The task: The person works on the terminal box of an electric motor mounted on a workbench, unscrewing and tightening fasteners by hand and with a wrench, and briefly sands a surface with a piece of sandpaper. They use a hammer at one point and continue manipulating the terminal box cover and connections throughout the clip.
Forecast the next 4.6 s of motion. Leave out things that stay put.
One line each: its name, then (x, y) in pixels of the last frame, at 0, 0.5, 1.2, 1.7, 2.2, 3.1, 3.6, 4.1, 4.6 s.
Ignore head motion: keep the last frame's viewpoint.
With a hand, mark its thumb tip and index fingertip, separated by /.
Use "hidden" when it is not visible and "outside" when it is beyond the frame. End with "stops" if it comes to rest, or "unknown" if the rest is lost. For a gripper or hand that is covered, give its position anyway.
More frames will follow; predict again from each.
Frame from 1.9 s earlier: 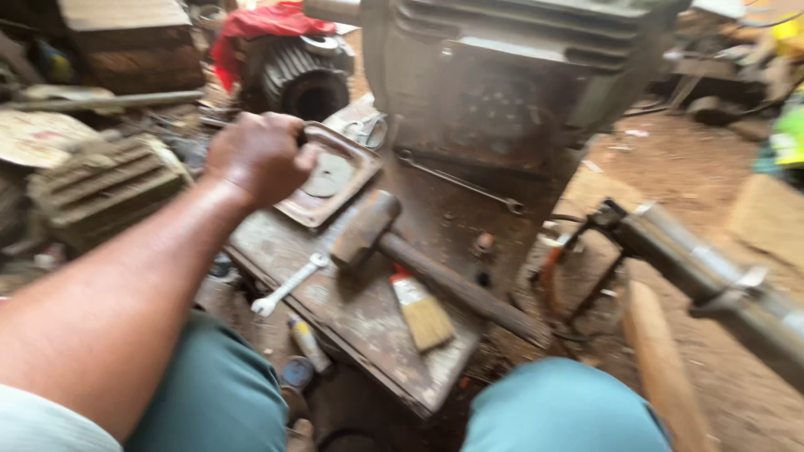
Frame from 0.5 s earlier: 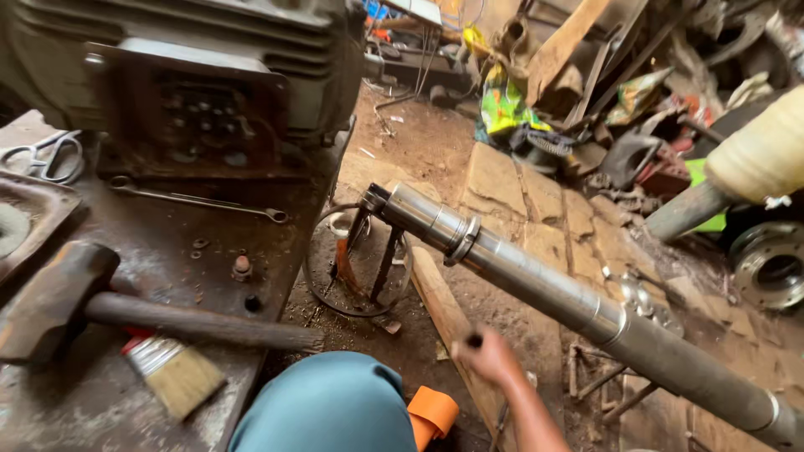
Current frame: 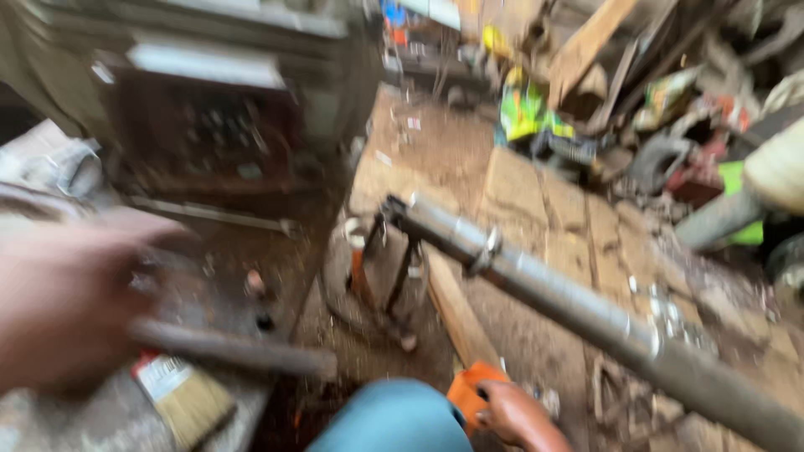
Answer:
orange sandpaper roll: (474, 392) (460, 244) (346, 324) (363, 332) stops
small orange sandpaper piece: hidden hidden (526, 129) (346, 239) (304, 269) (284, 234) (276, 213) (267, 220) (281, 214)
left hand: (186, 295)/(218, 248) (472, 268)/(470, 267) (418, 268)/(410, 246) (330, 197)/(317, 198) (281, 244)/(270, 239) (269, 216)/(265, 204) (256, 203)/(266, 208) (258, 199)/(263, 207) (267, 196)/(272, 201)
right hand: (471, 416)/(475, 386) (498, 265)/(494, 259) (560, 154)/(547, 153) (377, 221)/(378, 216) (309, 254)/(321, 249) (285, 229)/(289, 226) (292, 213)/(281, 198) (292, 221)/(267, 194) (294, 192)/(285, 202)

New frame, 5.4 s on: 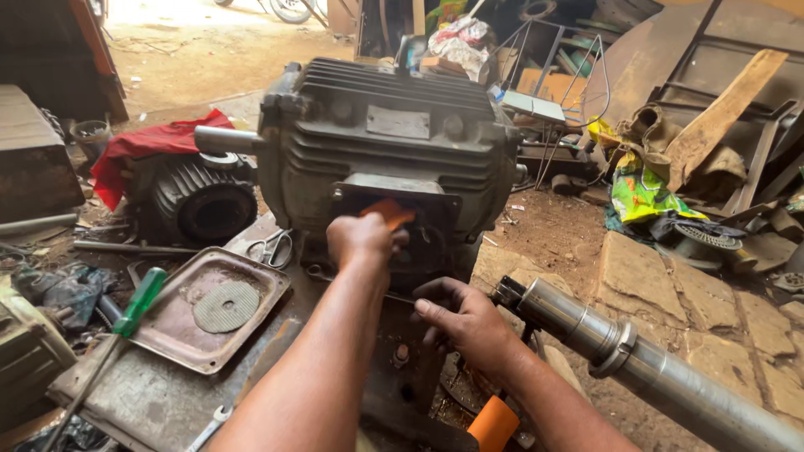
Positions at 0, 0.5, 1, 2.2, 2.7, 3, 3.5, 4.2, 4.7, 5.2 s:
left hand: (373, 220)/(386, 223) (372, 209)/(380, 212) (373, 208)/(380, 215) (363, 208)/(354, 218) (382, 208)/(363, 218) (386, 219)/(366, 222) (396, 230)/(386, 222) (382, 232)/(361, 230) (390, 227)/(361, 228) (384, 211)/(364, 224)
right hand: (419, 304)/(416, 299) (422, 323)/(418, 319) (428, 328)/(423, 320) (425, 347)/(422, 338) (429, 355)/(427, 343) (428, 357)/(426, 343) (432, 362)/(431, 345) stops

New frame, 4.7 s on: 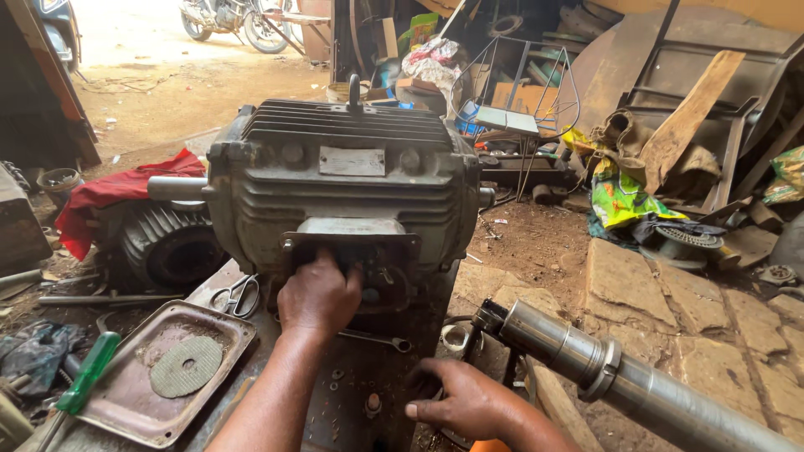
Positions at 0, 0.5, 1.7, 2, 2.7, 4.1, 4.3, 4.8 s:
left hand: (357, 266)/(328, 268) (350, 249)/(331, 263) (336, 253)/(333, 262) (350, 257)/(343, 265) (327, 288)/(313, 267) (358, 279)/(356, 280) (364, 274)/(363, 275) (381, 277)/(367, 274)
right hand: (409, 413)/(410, 387) (409, 415)/(411, 381) (410, 365)/(418, 334) (423, 311)/(428, 292) (410, 362)/(421, 343) (405, 389)/(411, 364) (410, 389)/(417, 364) (404, 398)/(410, 372)

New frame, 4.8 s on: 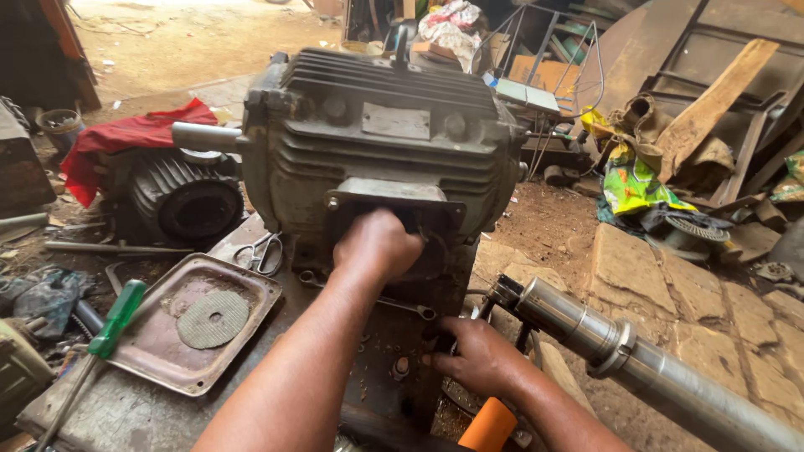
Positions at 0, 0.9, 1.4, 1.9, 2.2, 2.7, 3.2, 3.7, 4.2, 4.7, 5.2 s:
left hand: (410, 244)/(393, 240) (409, 245)/(407, 236) (397, 250)/(386, 233) (426, 247)/(408, 245) (391, 246)/(385, 243) (379, 240)/(374, 244) (375, 236)/(374, 232) (380, 237)/(379, 232) (374, 242)/(376, 228) (379, 231)/(385, 233) (368, 226)/(366, 226)
right hand: (427, 363)/(431, 339) (423, 366)/(427, 337) (429, 365)/(430, 339) (429, 336)/(435, 310) (424, 267)/(426, 248) (390, 235)/(399, 230) (398, 232)/(407, 226) (393, 237)/(399, 225) (397, 235)/(402, 223) stops

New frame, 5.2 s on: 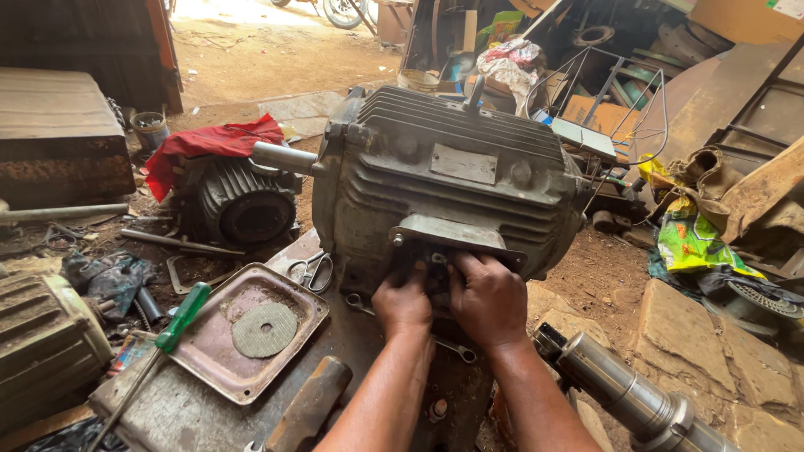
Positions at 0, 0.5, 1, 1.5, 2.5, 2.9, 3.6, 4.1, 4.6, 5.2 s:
right hand: (450, 268)/(453, 259) (455, 271)/(456, 260) (457, 269)/(458, 258) (452, 269)/(454, 260) (437, 269)/(442, 260) (436, 266)/(439, 259) (433, 262)/(441, 255) (431, 261)/(441, 256) (433, 259)/(444, 256) (438, 268)/(447, 258)

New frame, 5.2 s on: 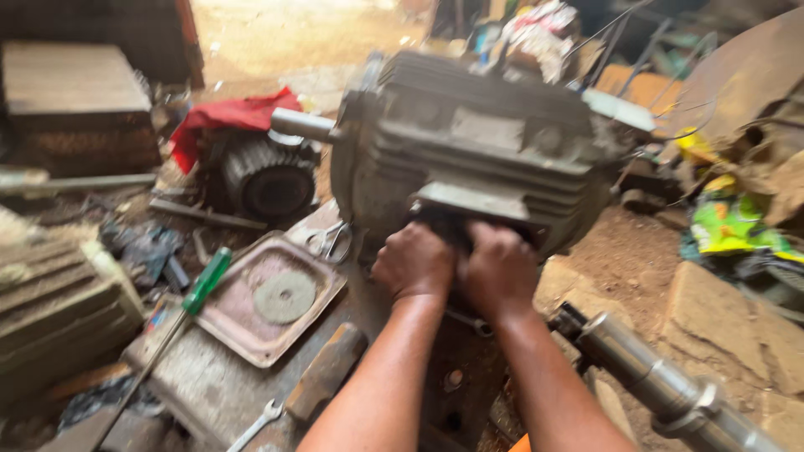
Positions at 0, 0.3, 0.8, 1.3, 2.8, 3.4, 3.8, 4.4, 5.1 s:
left hand: (428, 231)/(425, 241) (435, 250)/(421, 258) (509, 299)/(497, 279) (480, 267)/(478, 271) (444, 248)/(454, 246) (446, 235)/(436, 243) (447, 234)/(433, 247) (440, 245)/(434, 239) (441, 245)/(439, 242)
right hand: (458, 239)/(467, 230) (529, 262)/(529, 258) (509, 272)/(503, 272) (502, 261)/(503, 241) (461, 241)/(467, 229) (459, 235)/(469, 228) (459, 236)/(472, 229) (458, 238)/(473, 232) (458, 231)/(474, 235)

